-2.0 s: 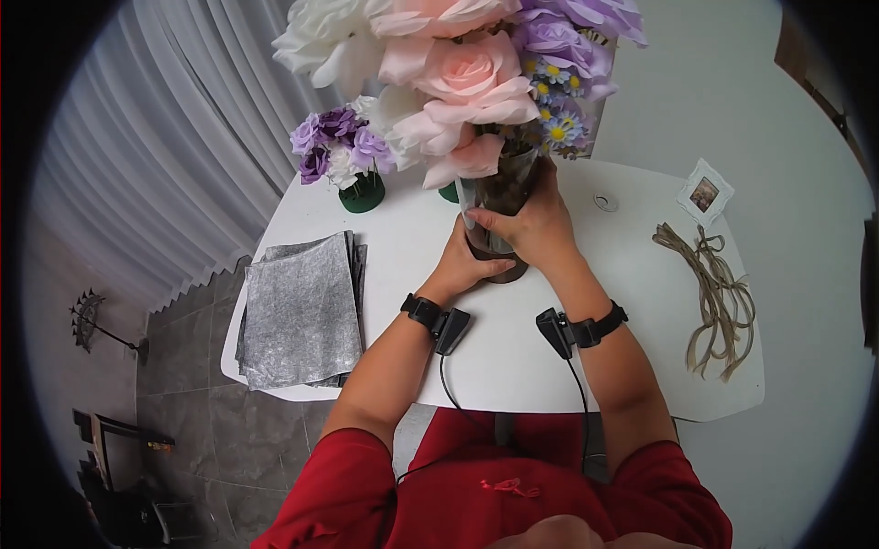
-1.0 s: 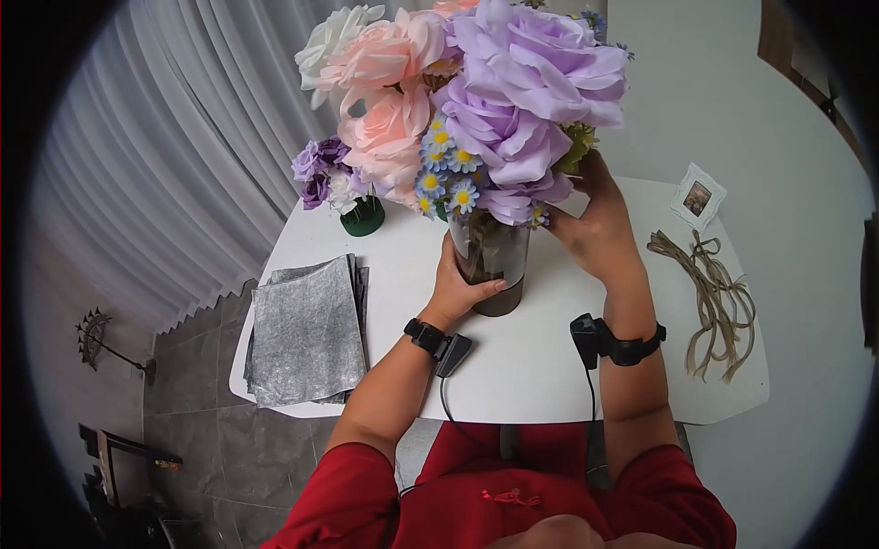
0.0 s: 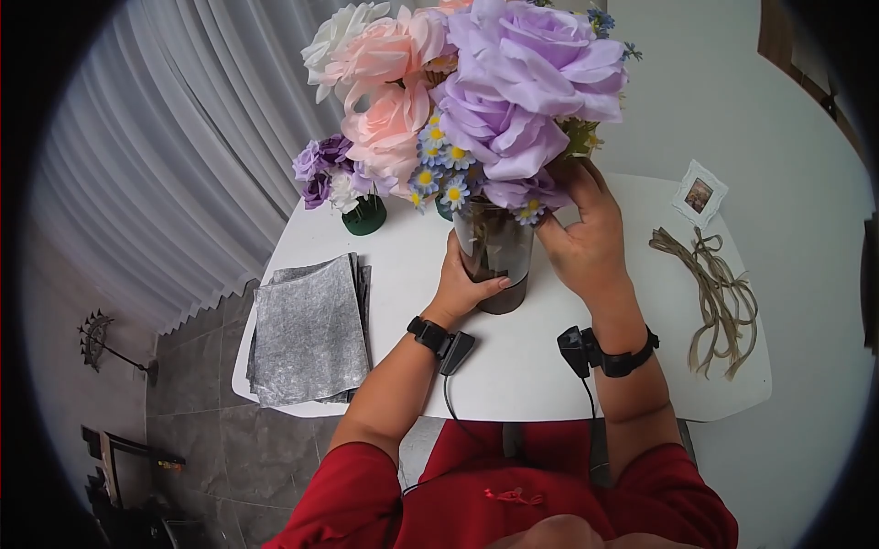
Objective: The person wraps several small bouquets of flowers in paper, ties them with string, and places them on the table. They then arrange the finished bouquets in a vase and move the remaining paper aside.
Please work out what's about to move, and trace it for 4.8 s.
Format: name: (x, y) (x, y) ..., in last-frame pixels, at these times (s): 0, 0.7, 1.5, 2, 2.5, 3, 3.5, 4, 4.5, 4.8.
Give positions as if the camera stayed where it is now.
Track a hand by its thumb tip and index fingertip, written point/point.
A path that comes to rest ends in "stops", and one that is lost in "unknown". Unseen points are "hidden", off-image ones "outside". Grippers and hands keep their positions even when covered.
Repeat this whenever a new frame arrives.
smoky glass vase: (496, 255) (496, 262) (495, 259) (499, 272) (498, 266) (496, 260) (480, 242) (473, 243) (475, 241) (484, 247)
bouquet of roses and daisies: (470, 104) (465, 106) (475, 104) (480, 110) (491, 111) (492, 112) (470, 96) (434, 90) (453, 92) (474, 92)
right hand: (534, 207)/(542, 166) (542, 205)/(568, 149) (550, 192)/(560, 159) (543, 190)/(549, 158) (579, 153)/(578, 142) (549, 175)/(548, 142) (495, 207)/(514, 159) (472, 240)/(490, 176) (491, 221)/(507, 171) (601, 150)/(603, 133)

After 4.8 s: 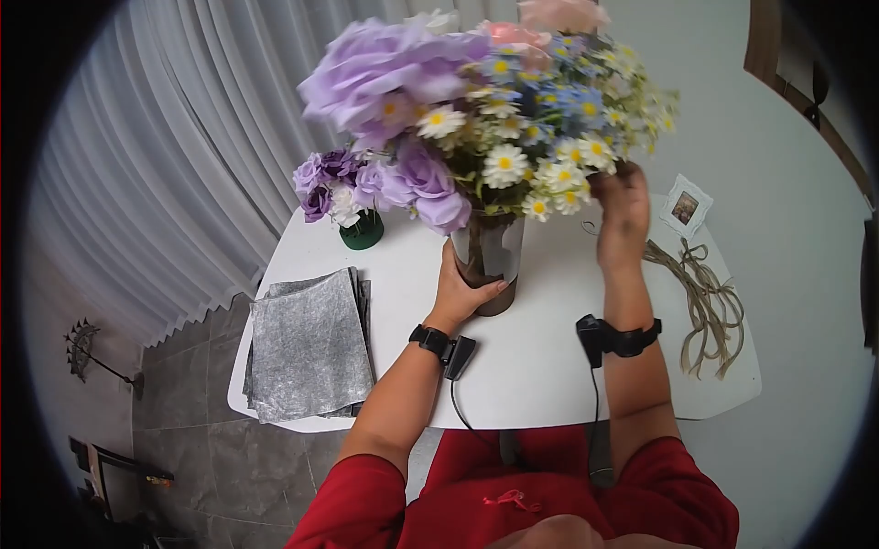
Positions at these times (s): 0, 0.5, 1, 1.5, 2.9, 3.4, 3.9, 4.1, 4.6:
smoky glass vase: (488, 261) (489, 258) (489, 256) (490, 253) hidden (491, 253) (489, 250) (480, 240) (475, 237)
bouquet of roses and daisies: (488, 113) (487, 112) (486, 113) (480, 98) (460, 122) (479, 111) (525, 99) (498, 99) (497, 102)
right hand: (605, 170)/(605, 154) (589, 88)/(579, 69) (596, 17)/(592, 2) (504, 28)/(491, 7) (390, 80)/(386, 65) (386, 24)/(402, 12) outside (583, 1)/outside outside

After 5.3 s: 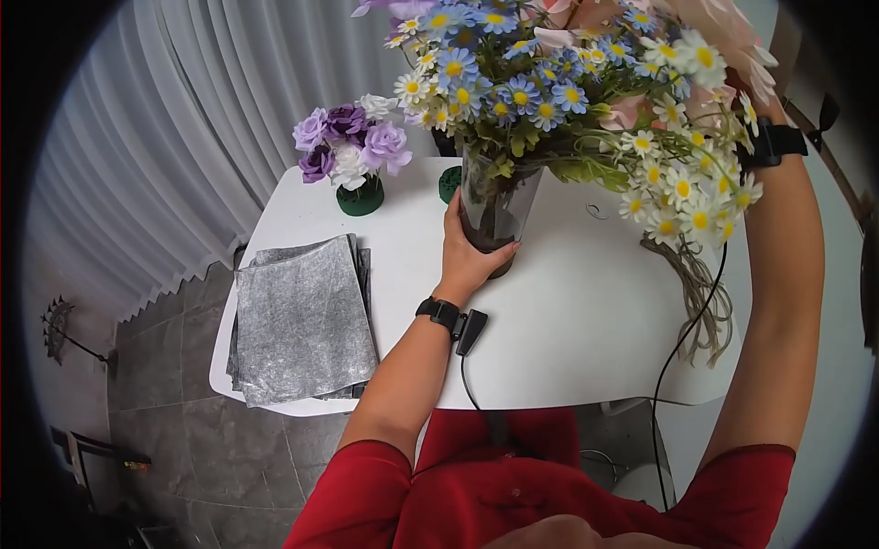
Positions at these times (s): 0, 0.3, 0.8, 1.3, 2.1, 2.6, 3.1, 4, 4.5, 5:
smoky glass vase: (494, 211) (496, 208) (467, 195) hidden hidden (476, 194) (513, 247) (508, 237) stops
bouquet of roses and daisies: (577, 91) (578, 88) (476, 71) (473, 71) (468, 77) (509, 78) (542, 107) (508, 71) (502, 70) (495, 76)
left hand: (516, 247)/(459, 190) (515, 245)/(458, 189) (497, 227)/(425, 194) unknown

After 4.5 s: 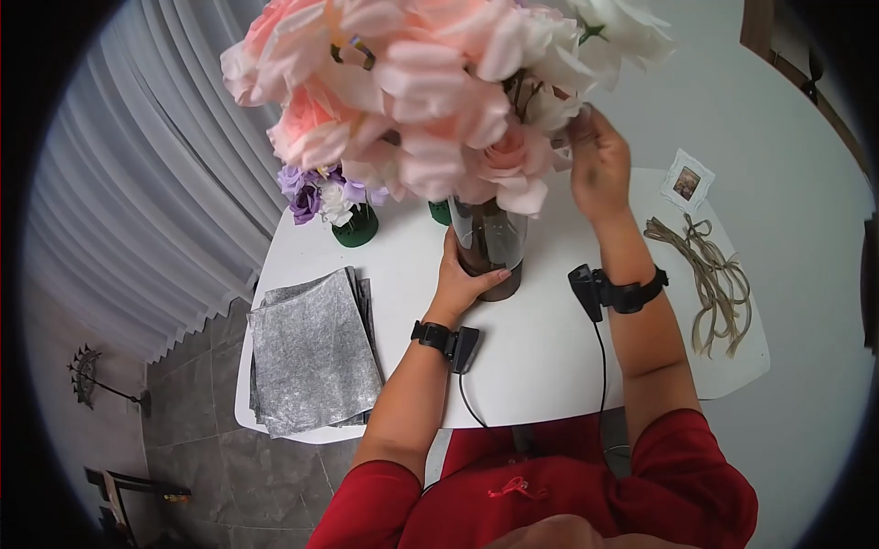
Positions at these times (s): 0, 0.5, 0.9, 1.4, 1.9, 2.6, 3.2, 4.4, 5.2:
smoky glass vase: (490, 247) (492, 249) (492, 245) (488, 236) (483, 232) (483, 231) (491, 216) (487, 241) (498, 270)
bouquet of roses and daisies: (439, 93) (441, 98) (447, 99) (431, 87) (422, 87) (424, 93) (468, 86) (432, 94) (433, 110)
left hand: (510, 276)/(465, 217) (515, 275)/(454, 218) (505, 269)/(460, 223) (500, 261)/(454, 218) (492, 254)/(453, 218) (487, 254)/(449, 221) (492, 251)/(447, 219) (508, 267)/(468, 227) (508, 296)/(483, 236)
right hand: (582, 111)/(559, 103) (568, 112)/(573, 85) (611, 91)/(611, 71) (524, 215)/(509, 215) (523, 215)/(507, 219) (517, 230)/(502, 218) (520, 230)/(510, 216) (506, 265)/(501, 229) (528, 279)/(503, 238)

